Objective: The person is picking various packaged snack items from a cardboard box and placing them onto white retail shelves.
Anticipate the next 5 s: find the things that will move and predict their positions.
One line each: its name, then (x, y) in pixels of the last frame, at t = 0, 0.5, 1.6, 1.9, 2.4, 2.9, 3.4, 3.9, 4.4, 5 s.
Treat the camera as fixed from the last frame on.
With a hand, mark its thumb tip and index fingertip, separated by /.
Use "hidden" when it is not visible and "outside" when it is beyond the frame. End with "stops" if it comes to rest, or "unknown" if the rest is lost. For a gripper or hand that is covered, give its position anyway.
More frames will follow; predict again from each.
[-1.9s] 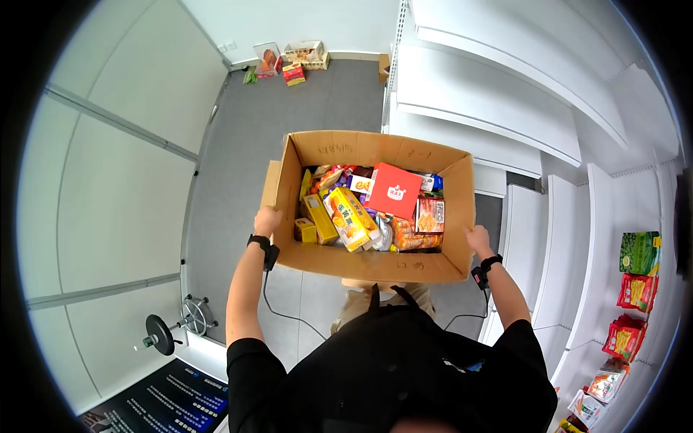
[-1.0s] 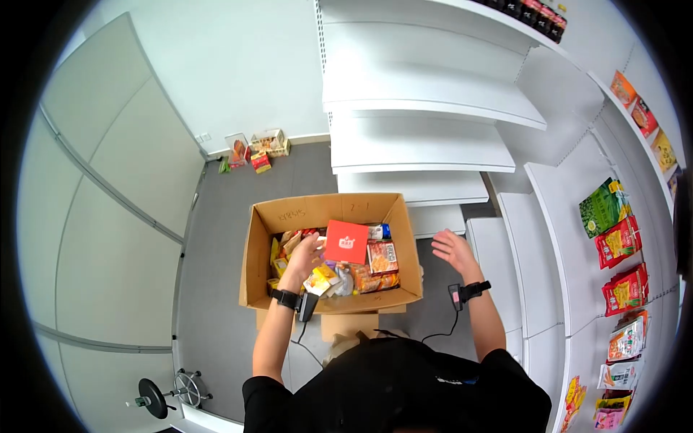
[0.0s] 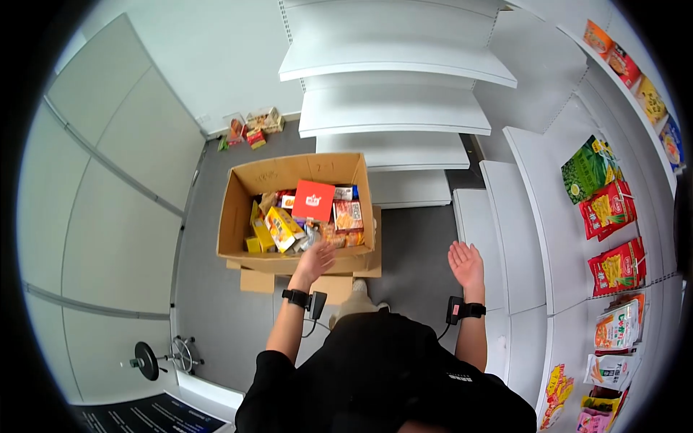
red square snack box: (313, 201) (313, 201) (314, 201) (319, 206) (315, 194) (318, 171) (388, 171) (448, 173) (472, 173) (476, 195)
left hand: (322, 240)/(330, 242) (314, 240)/(320, 243) (297, 205)/(298, 213) (303, 209)/(299, 215) (302, 197)/(303, 206) (300, 179)/(306, 186) (364, 169)/(366, 178) (430, 170)/(430, 179) (460, 173)/(455, 182) (450, 180)/(446, 183)
right hand: (473, 245)/(461, 243) (463, 232)/(453, 231) (434, 175)/(428, 178) (443, 175)/(437, 179) (435, 177)/(429, 181) (437, 182)/(430, 185) (451, 189)/(442, 191) (484, 184)/(474, 188) (499, 189)/(488, 193) (496, 206)/(488, 210)

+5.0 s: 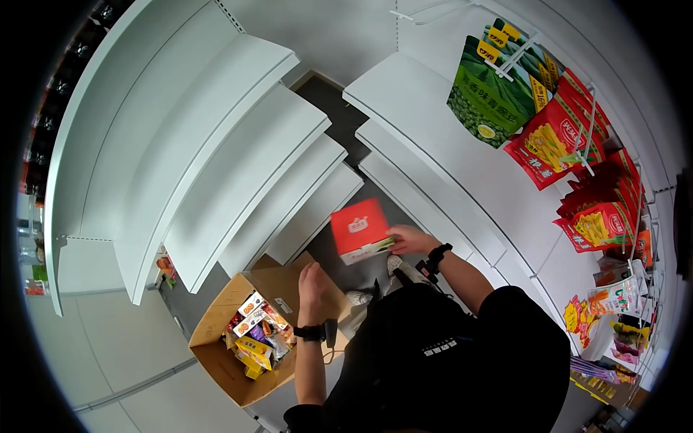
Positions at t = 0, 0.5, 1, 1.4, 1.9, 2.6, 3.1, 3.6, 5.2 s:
red square snack box: (361, 229) (407, 180) (412, 180) (417, 171) stops
left hand: (314, 265)/(315, 262) (310, 273)/(308, 270) (310, 276)/(309, 272) (308, 281)/(310, 276) (305, 289)/(308, 285) (291, 325)/(294, 320) (260, 335)/(266, 331) (238, 335)/(242, 334) (232, 338)/(234, 338)
right hand: (389, 234)/(385, 234) (419, 193)/(417, 199) (424, 192)/(420, 197) (421, 203)/(424, 184) (409, 194)/(404, 203) (365, 210)/(358, 219) (343, 241)/(339, 246) (310, 274)/(308, 277) (328, 277)/(326, 278)

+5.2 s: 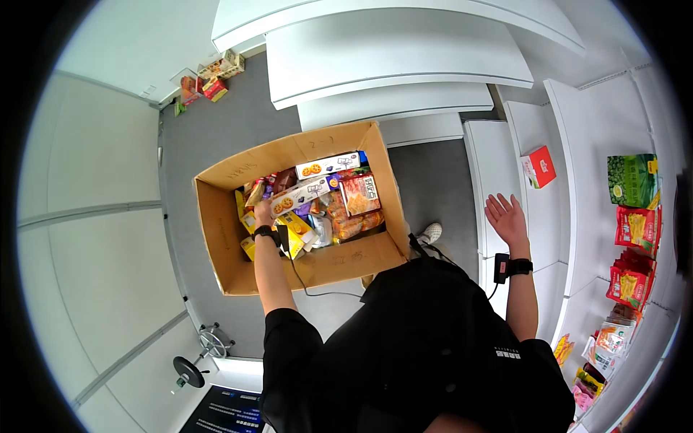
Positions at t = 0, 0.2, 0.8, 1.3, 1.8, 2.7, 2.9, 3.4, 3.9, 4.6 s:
long white cookie box: (300, 196) (299, 197) (302, 195) (338, 188) (415, 183) (546, 214) (546, 221) (539, 213) (544, 197) (544, 197)
left hand: (271, 196)/(271, 197) (266, 200)/(268, 203) (272, 201)/(272, 201) (299, 197)/(306, 195) (361, 189)/(371, 184) (518, 225)/(508, 221) (518, 229)/(505, 223) (496, 225)/(488, 219) (489, 228)/(483, 223) (478, 224)/(480, 223)

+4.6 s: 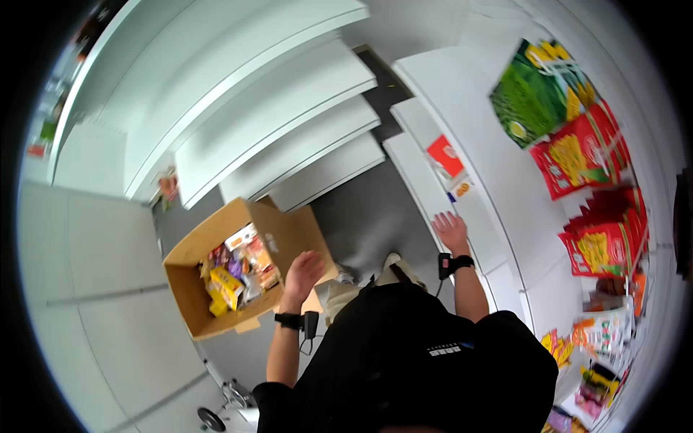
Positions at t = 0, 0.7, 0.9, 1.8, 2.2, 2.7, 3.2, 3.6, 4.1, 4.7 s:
long white cookie box: (240, 237) (240, 237) (240, 237) (240, 237) (240, 237) (240, 233) (241, 233) (236, 235) (217, 241) (256, 215)
left hand: (303, 255)/(314, 252) (273, 275)/(284, 274) (261, 270)/(272, 269) (225, 254)/(232, 256) (234, 251)/(232, 246) (229, 240)/(233, 241) (230, 239)/(233, 241) (226, 243)/(229, 246) (208, 262)/(216, 260) (242, 250)/(252, 245)
right hand: (457, 214)/(447, 211) (440, 210)/(429, 208) (428, 212)/(417, 210) (293, 233)/(291, 237) (251, 242)/(268, 251) (251, 236)/(267, 250) (252, 237)/(269, 250) (252, 239)/(269, 250) (257, 240)/(268, 249) (270, 234)/(271, 236)

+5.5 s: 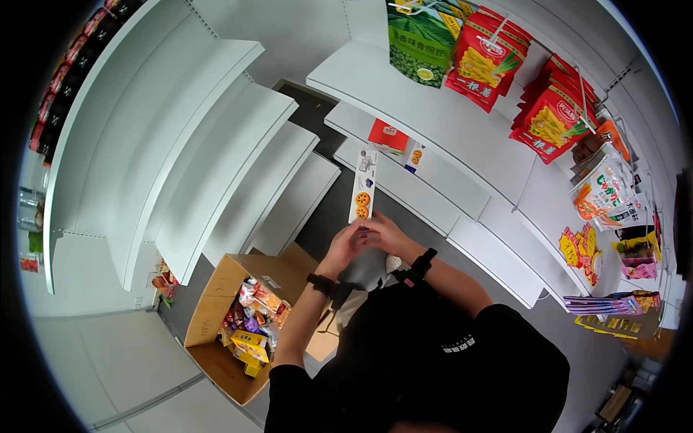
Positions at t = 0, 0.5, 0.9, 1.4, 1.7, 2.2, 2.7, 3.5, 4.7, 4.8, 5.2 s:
long white cookie box: (364, 187) (426, 194) (427, 179) (415, 163) (412, 154) stops
left hand: (355, 224)/(362, 224) (335, 239)/(339, 238) (327, 250)/(332, 250) (328, 254)/(334, 254) (323, 257)/(328, 257) (310, 261)/(316, 260) (290, 283)/(298, 281) (253, 318)/(261, 315) (259, 351)/(257, 351) (252, 352)/(253, 352) (224, 349)/(229, 346)
right hand: (367, 222)/(365, 214) (421, 209)/(418, 210) (427, 193)/(425, 195) (415, 176)/(414, 171) (417, 169)/(416, 169) (422, 186)/(418, 186) (417, 194)/(411, 195) (348, 207)/(345, 209) (323, 226)/(322, 228) stops

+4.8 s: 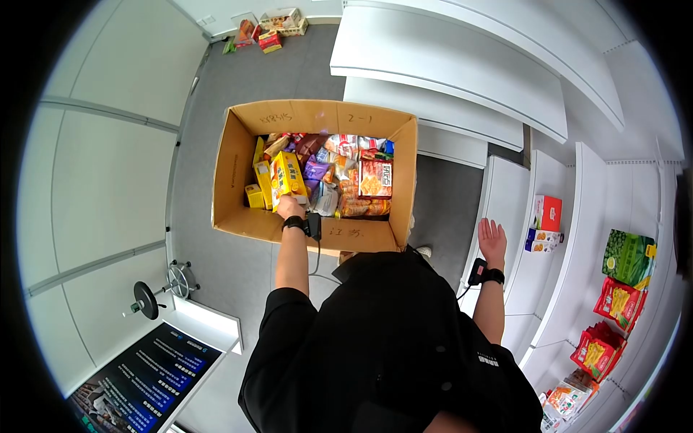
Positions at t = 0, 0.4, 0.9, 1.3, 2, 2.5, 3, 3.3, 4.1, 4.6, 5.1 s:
yellow egg pie box: (288, 180) (302, 176) (433, 168) (507, 234) (540, 276) (527, 270) (530, 284) (531, 279) (539, 267) (543, 273) (543, 273)
left hand: (293, 197)/(293, 197) (294, 176)/(299, 177) (403, 192)/(403, 195) (478, 234)/(475, 237) (542, 269)/(538, 269) (538, 276)/(540, 271) (535, 276)/(537, 270) (538, 275)/(539, 271) (518, 274)/(520, 270) (516, 271)/(519, 267) (514, 254)/(514, 251)
right hand: (500, 225)/(491, 219) (499, 224)/(489, 218) (510, 217)/(499, 208) (518, 241)/(504, 232) (536, 291)/(528, 275) (521, 301)/(519, 290) (516, 297)/(512, 293) (524, 286)/(520, 282) (535, 273)/(533, 268) (531, 286)/(529, 279) (528, 298)/(526, 290)

